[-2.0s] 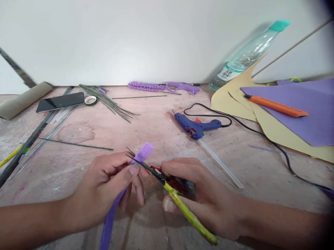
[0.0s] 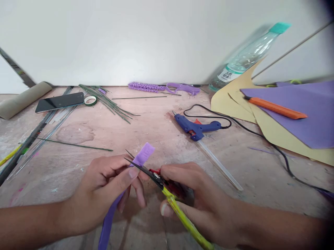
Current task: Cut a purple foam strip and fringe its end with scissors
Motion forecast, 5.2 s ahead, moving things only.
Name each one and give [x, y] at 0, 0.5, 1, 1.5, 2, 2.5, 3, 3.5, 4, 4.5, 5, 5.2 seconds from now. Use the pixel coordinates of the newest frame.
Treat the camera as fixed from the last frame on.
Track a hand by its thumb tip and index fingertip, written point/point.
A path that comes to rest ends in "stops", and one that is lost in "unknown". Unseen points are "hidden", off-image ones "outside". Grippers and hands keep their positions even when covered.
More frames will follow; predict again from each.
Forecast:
purple foam strip: [120, 195] [119, 198] [119, 196] [116, 188] [117, 191] [119, 194] [117, 192] [119, 193] stops
right hand: [151, 204]/[181, 200] [154, 208]/[177, 206] [153, 202]/[182, 202] [152, 208]/[182, 197] [154, 205]/[182, 202] [154, 209]/[178, 207] [152, 208]/[171, 201] [152, 206]/[157, 199] [154, 209]/[175, 208] [154, 204]/[184, 201] [151, 203]/[179, 197] [151, 201]/[178, 196]

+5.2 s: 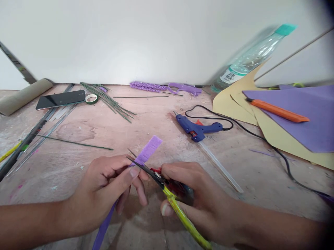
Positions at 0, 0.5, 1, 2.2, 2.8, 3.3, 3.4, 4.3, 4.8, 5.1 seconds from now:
left hand: [142, 166]/[150, 184] [140, 165]/[147, 183] [143, 167]/[145, 191] [140, 164]/[145, 183] [141, 165]/[144, 187] [142, 166]/[146, 183] [140, 164]/[146, 179] [140, 163]/[146, 182] [144, 166]/[147, 187] [143, 167]/[147, 183]
right hand: [152, 202]/[179, 197] [154, 207]/[181, 202] [158, 206]/[171, 209] [153, 204]/[163, 210] [154, 202]/[176, 209] [154, 202]/[180, 206] [154, 198]/[182, 202] [151, 207]/[159, 207] [151, 212]/[159, 210] [149, 206]/[161, 209]

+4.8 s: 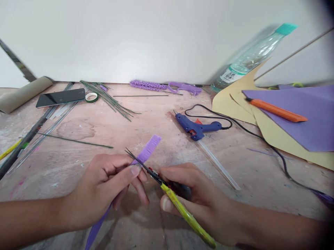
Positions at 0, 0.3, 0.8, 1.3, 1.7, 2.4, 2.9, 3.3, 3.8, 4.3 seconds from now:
purple foam strip: [120, 189] [119, 187] [120, 187] [121, 189] [121, 190] [109, 195] [105, 198] [107, 191] [108, 194] [108, 196]
yellow-handled scissors: [165, 187] [163, 186] [164, 187] [165, 187] [165, 187] [158, 192] [153, 196] [153, 200] [150, 204] [152, 204]
left hand: [144, 164]/[147, 184] [143, 164]/[146, 180] [146, 162]/[149, 180] [145, 162]/[146, 185] [144, 166]/[147, 188] [136, 170]/[140, 193] [128, 177]/[135, 195] [127, 176]/[132, 203] [128, 176]/[137, 200] [129, 177]/[133, 205]
right hand: [151, 208]/[158, 206] [149, 202]/[160, 205] [148, 200]/[172, 200] [148, 202]/[159, 203] [149, 203]/[161, 207] [142, 208]/[164, 210] [136, 207]/[165, 207] [135, 213]/[160, 208] [133, 223]/[165, 214] [136, 227]/[162, 224]

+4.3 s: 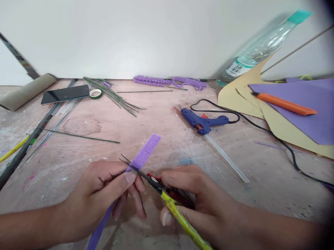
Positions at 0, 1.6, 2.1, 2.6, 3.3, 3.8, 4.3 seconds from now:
purple foam strip: [120, 189] [118, 192] [119, 195] [119, 193] [120, 191] [116, 183] [123, 185]
yellow-handled scissors: [165, 196] [168, 198] [168, 197] [168, 197] [170, 198] [174, 190] [167, 200]
left hand: [140, 170]/[145, 198] [141, 176]/[144, 208] [140, 174]/[150, 204] [141, 176]/[145, 211] [140, 170]/[146, 196] [137, 163]/[139, 179] [138, 173]/[143, 206]
right hand: [152, 217]/[175, 215] [160, 226]/[172, 221] unknown

